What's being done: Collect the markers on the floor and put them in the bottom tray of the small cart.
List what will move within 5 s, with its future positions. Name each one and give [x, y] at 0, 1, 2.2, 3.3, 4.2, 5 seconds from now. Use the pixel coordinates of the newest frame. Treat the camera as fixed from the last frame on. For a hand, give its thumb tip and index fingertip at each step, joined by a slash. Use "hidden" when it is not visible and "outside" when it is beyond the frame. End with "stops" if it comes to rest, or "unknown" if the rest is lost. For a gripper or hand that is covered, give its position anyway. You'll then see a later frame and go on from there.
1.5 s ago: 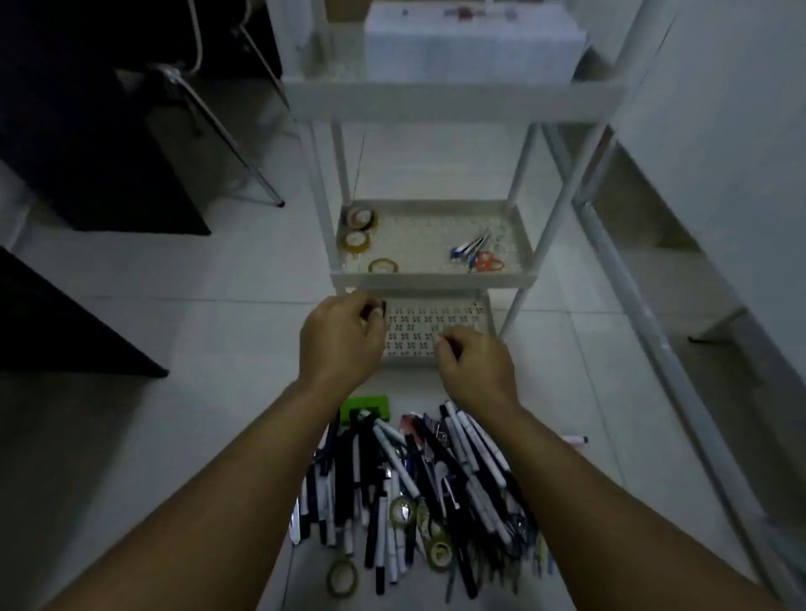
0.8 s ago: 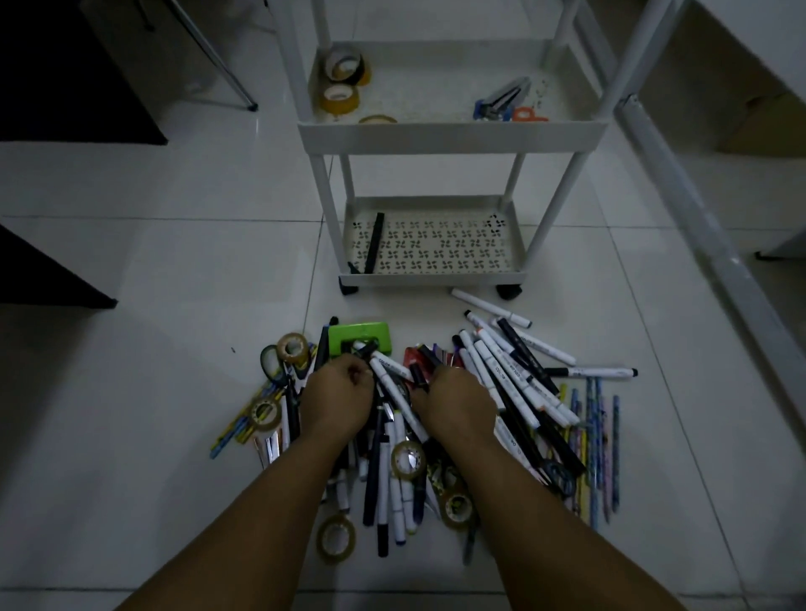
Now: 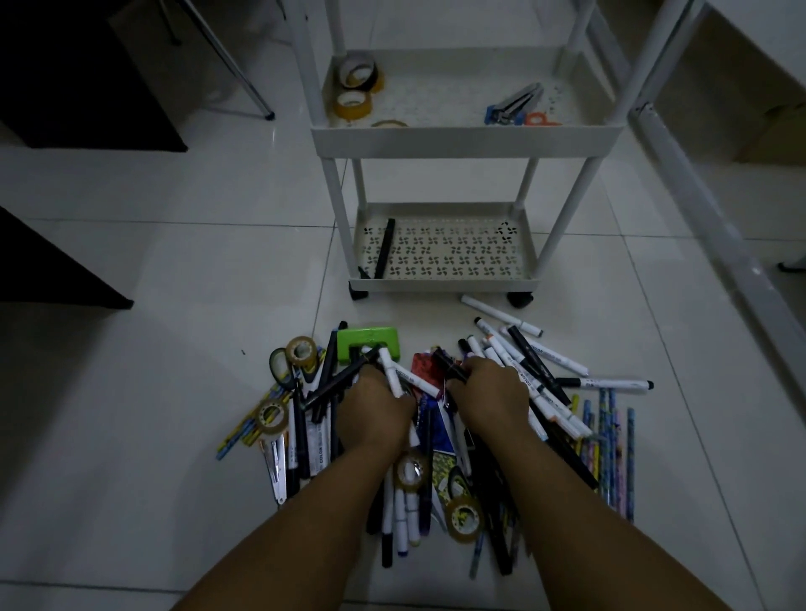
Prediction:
pair of black markers: [451, 368] [468, 311] [470, 247] [492, 246] stops
white and black marker pair: [389, 378] [374, 321] [424, 240] [474, 245] stops
pair of white markers: [484, 370] [484, 370] [484, 370] [484, 370] [482, 363] [444, 303]
pair of white markers: [517, 386] [517, 386] [517, 386] [517, 386] [513, 370] [500, 314]
left hand: [407, 390]/[387, 385] [362, 343]/[372, 340] [429, 241]/[423, 239] [459, 246]/[458, 236] [496, 372]/[473, 371] [451, 315]/[447, 307]
right hand: [453, 378]/[460, 377] [467, 320]/[466, 315] [479, 248]/[480, 239] [544, 318]/[542, 303] [512, 389]/[530, 380] [509, 339]/[510, 345]

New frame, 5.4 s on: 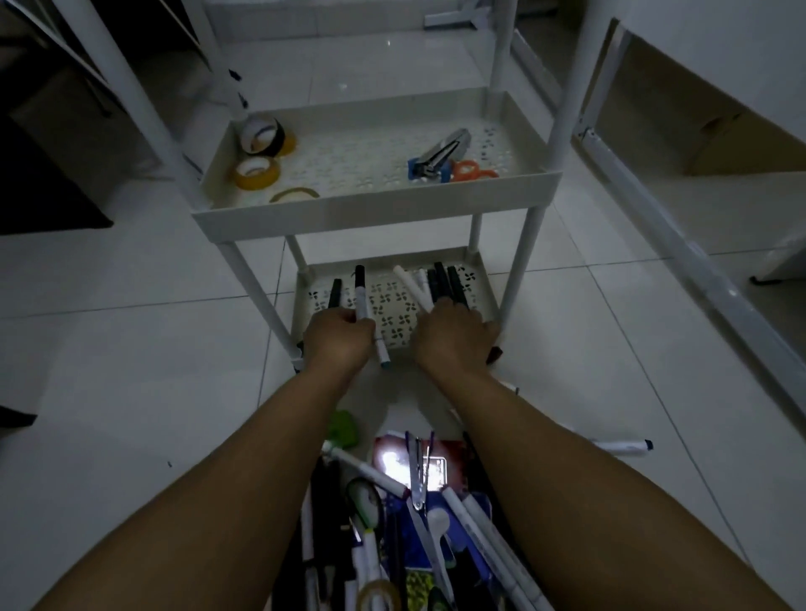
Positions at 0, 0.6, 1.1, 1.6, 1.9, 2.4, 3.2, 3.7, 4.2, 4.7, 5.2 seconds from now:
pair of white markers: [365, 309] [365, 299] [379, 299] [400, 304] [408, 309] stops
white marker with black band: [617, 447] [617, 447] [617, 447] [617, 447] [617, 447] [583, 449] [529, 416] [520, 411] [527, 414] [525, 412] [518, 409]
bunch of black markers: hidden hidden hidden hidden hidden [493, 478] [486, 458] [483, 451] [491, 479] [497, 444] [473, 423]
left hand: [368, 324]/[374, 331] [366, 295]/[355, 305] [389, 307]/[370, 306] [411, 311]/[394, 301] [406, 309]/[402, 296] [459, 414]/[465, 406] [519, 460]/[469, 446] [483, 454]/[476, 450] [489, 429]/[442, 411] [519, 457]/[460, 404] [492, 446]/[486, 455]
right hand: [427, 315]/[434, 321] [420, 301]/[430, 301] [426, 308]/[431, 318] [445, 340]/[446, 331] [485, 359]/[485, 354] [604, 474]/[595, 439] [552, 425]/[544, 412] [548, 441]/[545, 432] [556, 448]/[548, 438] [550, 442]/[541, 441] [544, 438]/[538, 447]

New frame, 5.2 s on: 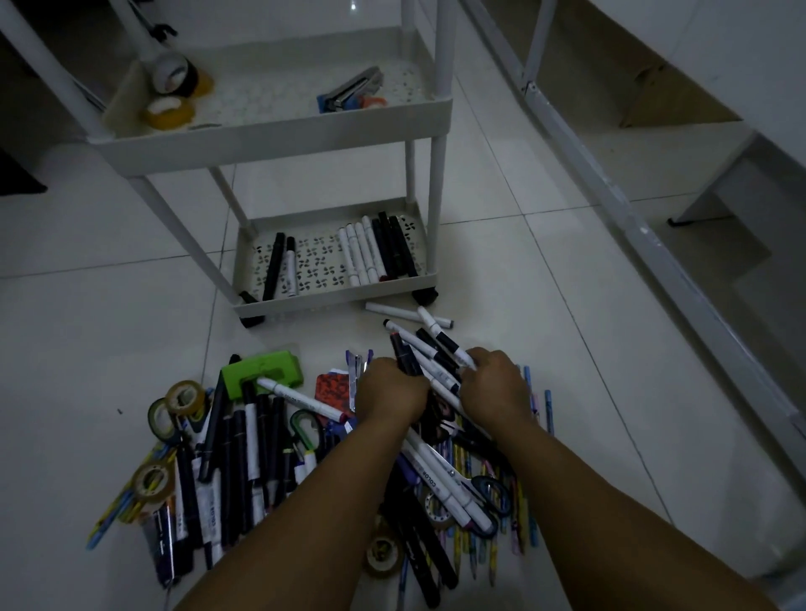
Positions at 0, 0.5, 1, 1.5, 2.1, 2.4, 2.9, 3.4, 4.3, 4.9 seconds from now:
white marker with black band: [447, 341] [366, 276] [355, 232] [356, 232] [362, 250] [362, 250] [362, 250] [362, 250] hidden hidden
bunch of black markers: [405, 355] [312, 275] [322, 252] [318, 240] [321, 257] stops
white marker paired with black marker: [405, 314] [405, 314] [405, 314] [405, 314] [405, 314] [404, 313] [448, 334] [453, 355] [388, 300] [334, 241]
bunch of white markers: [424, 357] [424, 357] [424, 357] [424, 357] [424, 357] [424, 357] [423, 355] [420, 352] [324, 290] [296, 248]
left hand: [422, 374]/[417, 383] [319, 276]/[316, 271] [328, 249]/[306, 235] [334, 246]/[328, 250] [326, 276]/[320, 267] [350, 327]/[346, 317] [405, 346]/[398, 344] [436, 331]/[404, 338] [325, 297]/[327, 297] [306, 251]/[296, 245]
right hand: [470, 365]/[466, 375] [377, 296]/[376, 302] [352, 250]/[365, 233] [347, 253]/[358, 247] [396, 272]/[402, 284] [441, 322]/[432, 312] [472, 353]/[477, 351] [467, 380]/[471, 370] [401, 329]/[404, 329] [342, 255]/[346, 240]

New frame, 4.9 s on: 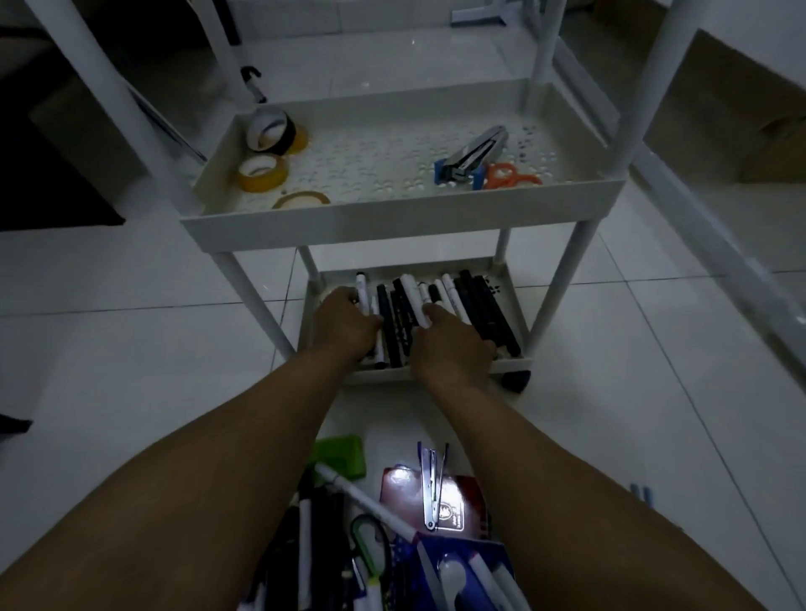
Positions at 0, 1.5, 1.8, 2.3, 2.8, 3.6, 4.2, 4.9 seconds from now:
white marker paired with black marker: [411, 304] [400, 319] [400, 319] [400, 319] [400, 319] [400, 319] [400, 319] hidden
pair of black markers: [262, 526] [262, 526] [262, 526] [262, 526] [263, 514] [260, 569] [299, 486] [350, 296]
white marker paired with black marker: [366, 501] [366, 501] [366, 501] [335, 511] [329, 541] [344, 518] [380, 447] [419, 295]
left hand: [381, 316]/[370, 308] [360, 348]/[363, 334] [304, 407]/[310, 400] [203, 572]/[214, 549] [256, 559]/[250, 550] outside [296, 527]/[292, 520] [357, 316]/[353, 334]
right hand: [422, 325]/[426, 306] [448, 359]/[443, 356] [407, 426]/[406, 431] [362, 533]/[372, 529] [314, 580]/[357, 554] [340, 560]/[360, 568] [376, 477]/[392, 481] [429, 313]/[435, 304]

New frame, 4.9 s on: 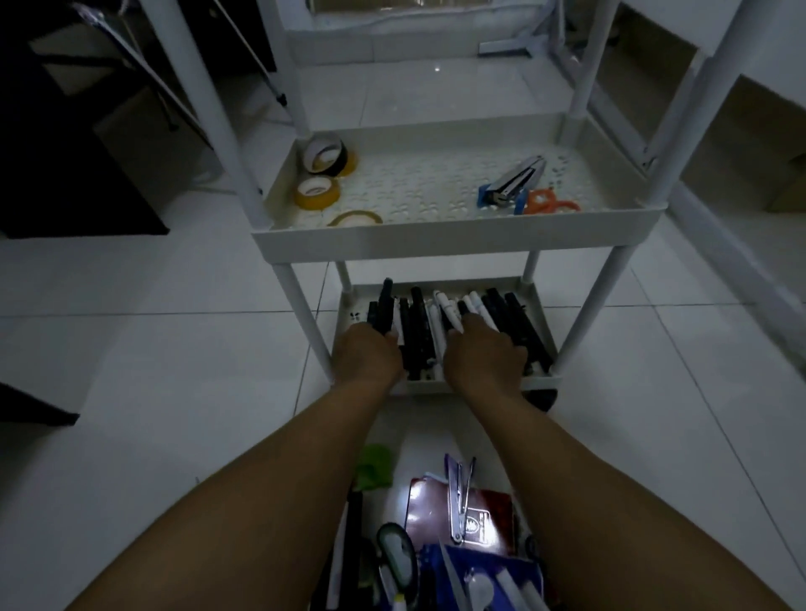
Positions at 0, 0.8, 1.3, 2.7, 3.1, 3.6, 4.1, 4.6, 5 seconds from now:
pair of black markers: [383, 309] [397, 322] [395, 339] [395, 339] [395, 339] [395, 339] [395, 339] hidden hidden
white marker paired with black marker: [448, 311] [446, 320] [445, 330] [445, 330] [445, 330] [445, 330] [445, 330] hidden hidden
bunch of black and white markers: hidden hidden hidden [259, 600] [261, 595] [266, 588] [324, 474] [394, 349] [406, 322]
bunch of black and white markers: [332, 565] [332, 565] [332, 565] [329, 538] [321, 546] [339, 508] [408, 429] [457, 324] [451, 328]
left hand: [390, 328]/[384, 345] [401, 342]/[395, 349] [346, 394]/[353, 380] outside outside outside [329, 508]/[328, 491] [402, 354]/[377, 336] [418, 327]/[397, 314]
right hand: [459, 328]/[464, 320] [454, 349]/[458, 349] [433, 395]/[439, 372] [315, 583]/[358, 549] [302, 587]/[338, 585] [328, 551]/[341, 571] [405, 455]/[407, 461] [457, 346]/[466, 341] [464, 314]/[477, 326]

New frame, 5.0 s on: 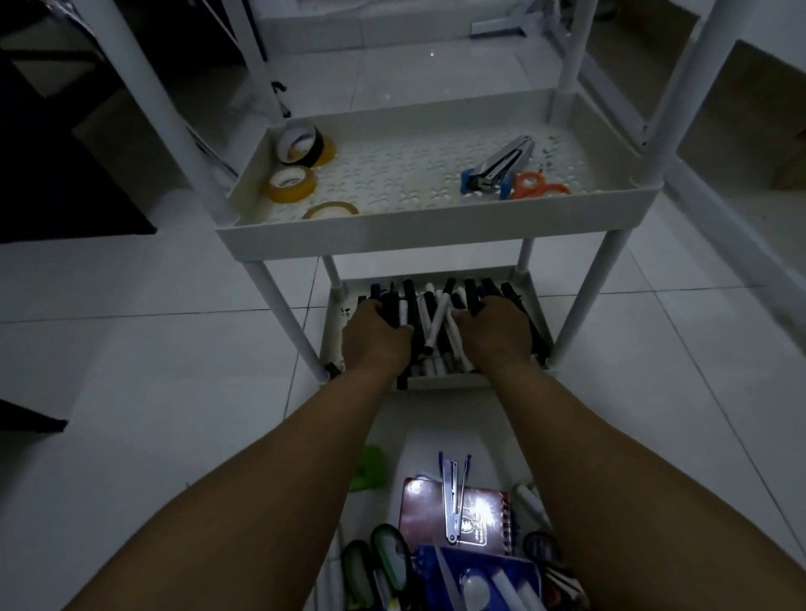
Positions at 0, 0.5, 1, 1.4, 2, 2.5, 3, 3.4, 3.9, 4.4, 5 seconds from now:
bunch of black and white markers: [397, 317] [409, 306] [405, 317] [405, 327] stops
bunch of black and white markers: hidden hidden hidden outside outside [274, 590] [275, 579] [278, 590] [224, 568] [246, 534] [374, 357]
pair of white markers: hidden hidden hidden [325, 593] [325, 593] [325, 593] [325, 593] [322, 588] [300, 572] [308, 533] [449, 338]
left hand: [409, 321]/[387, 309] [415, 311]/[406, 307] [405, 334]/[405, 313] [382, 357]/[392, 352] [215, 498]/[224, 486] outside outside outside [238, 575]/[246, 595] [245, 570]/[255, 534] [378, 364]/[373, 355]
right hand: [457, 307]/[471, 319] [434, 334]/[445, 309] [445, 353]/[442, 320] [446, 354]/[454, 330] [347, 496]/[349, 480] [327, 589]/[345, 565] [323, 603]/[351, 566] [319, 607]/[348, 570] outside/[327, 588] [310, 573]/[328, 570] [438, 366]/[453, 371]

